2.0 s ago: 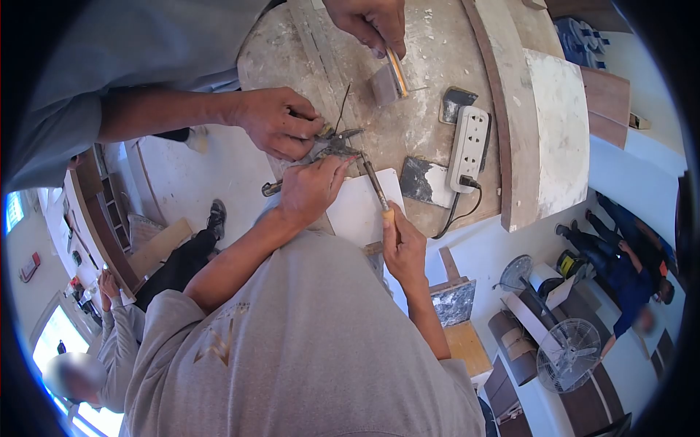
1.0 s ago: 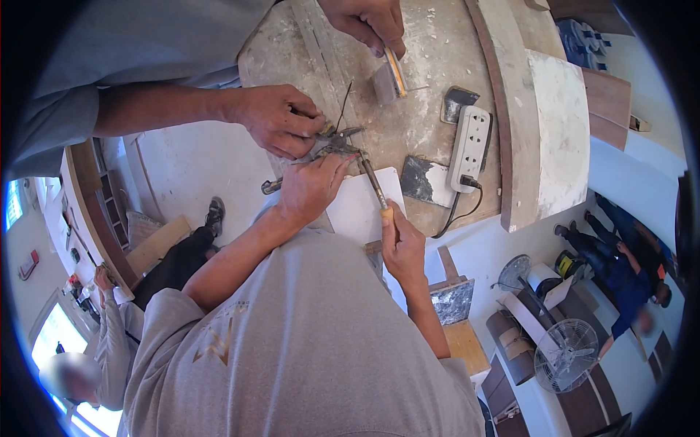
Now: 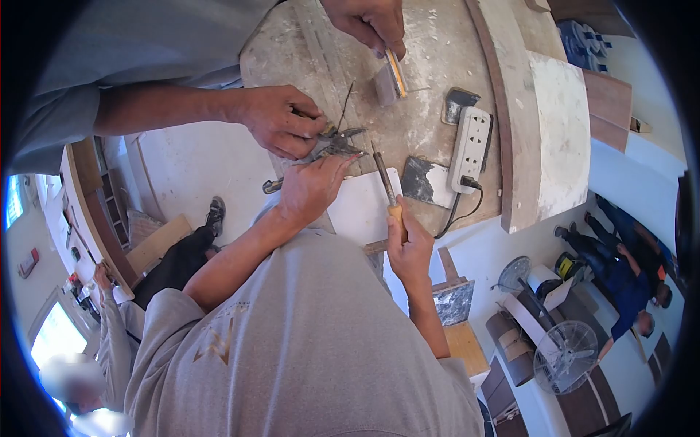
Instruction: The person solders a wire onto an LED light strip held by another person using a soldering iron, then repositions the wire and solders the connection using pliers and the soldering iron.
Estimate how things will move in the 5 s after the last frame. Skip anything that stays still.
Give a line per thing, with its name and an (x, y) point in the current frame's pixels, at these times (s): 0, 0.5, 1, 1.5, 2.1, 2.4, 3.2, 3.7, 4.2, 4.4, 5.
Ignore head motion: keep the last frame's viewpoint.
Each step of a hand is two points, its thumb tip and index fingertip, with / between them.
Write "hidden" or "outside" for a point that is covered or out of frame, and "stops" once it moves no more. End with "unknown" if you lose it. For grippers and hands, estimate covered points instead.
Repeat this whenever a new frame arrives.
soldering iron with wooden handle: (393, 202) (419, 183) (451, 178) (411, 211) (436, 218) (433, 214) (470, 216) (438, 209) (456, 217) (453, 217) (444, 210)
short red wire: (358, 156) (368, 145) (387, 131) (341, 168) (381, 200) (384, 204) (371, 191) (385, 200) (382, 191) (387, 203) (386, 200)
left hand: (343, 166)/(345, 161) (358, 153)/(360, 158) (378, 138)/(376, 136) (330, 171)/(331, 166) (364, 200)/(369, 196) (371, 207)/(373, 203) (356, 190)/(360, 187) (367, 206)/(378, 197) (367, 199)/(363, 202) (371, 206)/(367, 208) (372, 209)/(368, 206)
right hand: (393, 217)/(401, 198) (416, 204)/(418, 182) (426, 189)/(424, 187) (404, 218)/(409, 215) (392, 216)/(401, 199) (399, 210)/(402, 200) (428, 203)/(429, 194) (401, 202)/(399, 200) (407, 212)/(415, 187) (406, 211)/(408, 193) (403, 200)/(403, 197)

